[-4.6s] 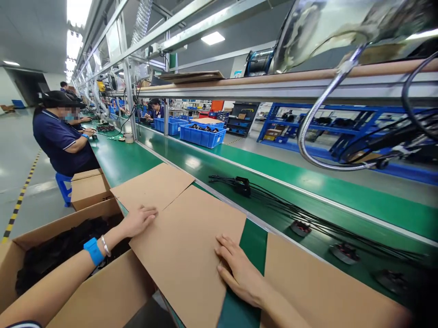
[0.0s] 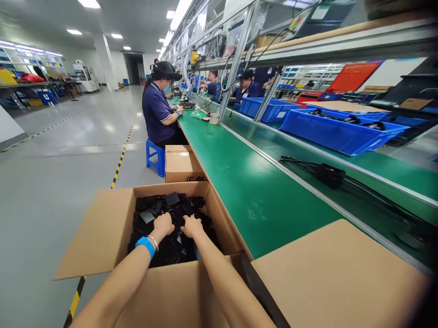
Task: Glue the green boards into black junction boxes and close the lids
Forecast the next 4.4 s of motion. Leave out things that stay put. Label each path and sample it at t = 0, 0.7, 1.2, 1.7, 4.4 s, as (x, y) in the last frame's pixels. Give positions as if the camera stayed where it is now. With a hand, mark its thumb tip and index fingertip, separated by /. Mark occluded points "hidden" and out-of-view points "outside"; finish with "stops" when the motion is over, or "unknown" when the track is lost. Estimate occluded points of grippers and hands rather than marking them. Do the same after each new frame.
left hand: (173, 224)/(169, 220) (179, 238)/(176, 231) outside unknown
right hand: (183, 228)/(186, 221) (235, 232)/(233, 231) unknown

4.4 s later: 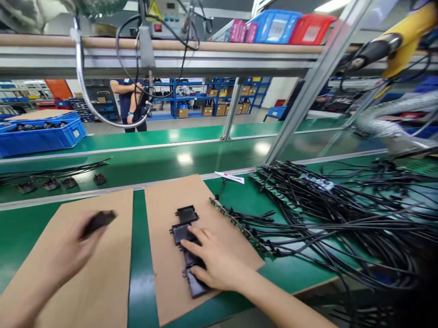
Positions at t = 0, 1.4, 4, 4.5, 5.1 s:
black junction box: (98, 222) (183, 199) stops
black junction box: (198, 282) outside hidden hidden hidden
round green board with cables: (218, 204) (168, 155) (180, 212) (180, 218) (184, 191)
round green board with cables: (231, 217) (206, 158) (183, 224) (183, 232) (180, 226)
round green board with cables: (243, 229) (268, 161) (189, 244) (187, 255) (185, 251)
round green board with cables: (255, 241) (275, 165) (196, 267) (193, 284) (191, 284)
round green board with cables: (267, 251) (306, 175) hidden hidden hidden
left hand: (115, 218)/(116, 210) (227, 175)/(250, 155) (152, 238)/(164, 223) (175, 223)/(172, 225) (174, 191)/(173, 194)
right hand: (195, 271)/(182, 242) (252, 227)/(256, 186) (189, 200)/(188, 201) (180, 216)/(184, 218) (208, 204)/(206, 205)

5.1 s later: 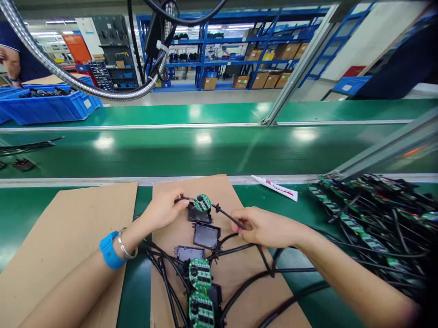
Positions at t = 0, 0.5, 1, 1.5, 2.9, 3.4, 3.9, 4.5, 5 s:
black junction box: (199, 214) (199, 214) (199, 214) (199, 214) (153, 206) (153, 203) (149, 209) stops
black junction box: (207, 236) (207, 236) (202, 230) (173, 228) stops
round green board with cables: (202, 203) (174, 207) (169, 207) (169, 207) (156, 203) (156, 201) (145, 210) stops
round green board with cables: (200, 273) (200, 273) (200, 273) (200, 273) (200, 273) (200, 273) (200, 273) (148, 279) (165, 234)
left hand: (187, 202)/(185, 203) (162, 209)/(160, 201) (152, 299)/(172, 257) (116, 284)/(126, 239) unknown
right hand: (238, 235)/(234, 234) (206, 217)/(198, 209) (203, 240)/(205, 233) (172, 246)/(177, 254) (149, 208)/(150, 197) (151, 208)/(150, 196) (170, 220)/(170, 224) (154, 282)/(154, 278) (172, 229)/(177, 231)

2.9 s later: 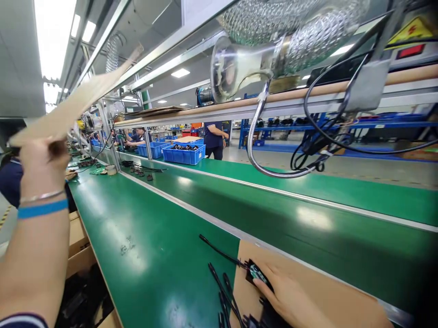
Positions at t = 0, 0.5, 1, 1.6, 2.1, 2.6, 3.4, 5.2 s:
round green board with cables: outside outside outside outside outside (263, 300) stops
round green board with cables: outside outside outside outside outside outside outside (248, 327)
right hand: (256, 276)/(252, 262) (256, 277)/(251, 262) (308, 316)/(302, 322) outside outside outside/(271, 327) outside unknown

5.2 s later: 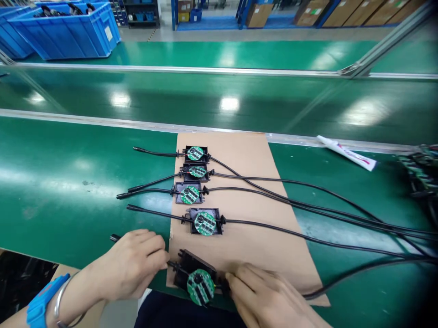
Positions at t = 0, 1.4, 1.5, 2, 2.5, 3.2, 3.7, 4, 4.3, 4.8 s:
white glue tube: (348, 153) (346, 156) (299, 153) (209, 144) (222, 113) (212, 131) (220, 137) (223, 132) (221, 131) (220, 148)
left hand: (157, 260)/(163, 268) (210, 198)/(209, 204) (231, 188)/(233, 182) (230, 153)/(212, 164) (192, 160)/(200, 152) (198, 179)/(203, 164) (197, 179)/(203, 165) (197, 179)/(202, 165) (198, 179)/(203, 165) (197, 199)/(209, 184)

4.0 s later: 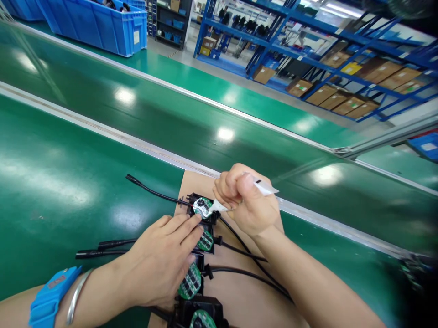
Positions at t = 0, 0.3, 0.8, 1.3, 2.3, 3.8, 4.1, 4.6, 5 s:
white glue tube: (241, 196) (236, 190) (233, 214) (241, 225) hidden hidden hidden hidden hidden
left hand: (196, 255)/(205, 229) (197, 255)/(206, 229) (193, 300)/(210, 268) (194, 303)/(208, 271) outside/(195, 307) outside outside outside outside
right hand: (245, 172)/(238, 197) (239, 169)/(231, 192) (246, 182)/(236, 213) (253, 197)/(246, 226) (318, 231)/(285, 263) (238, 274)/(228, 299) outside outside outside

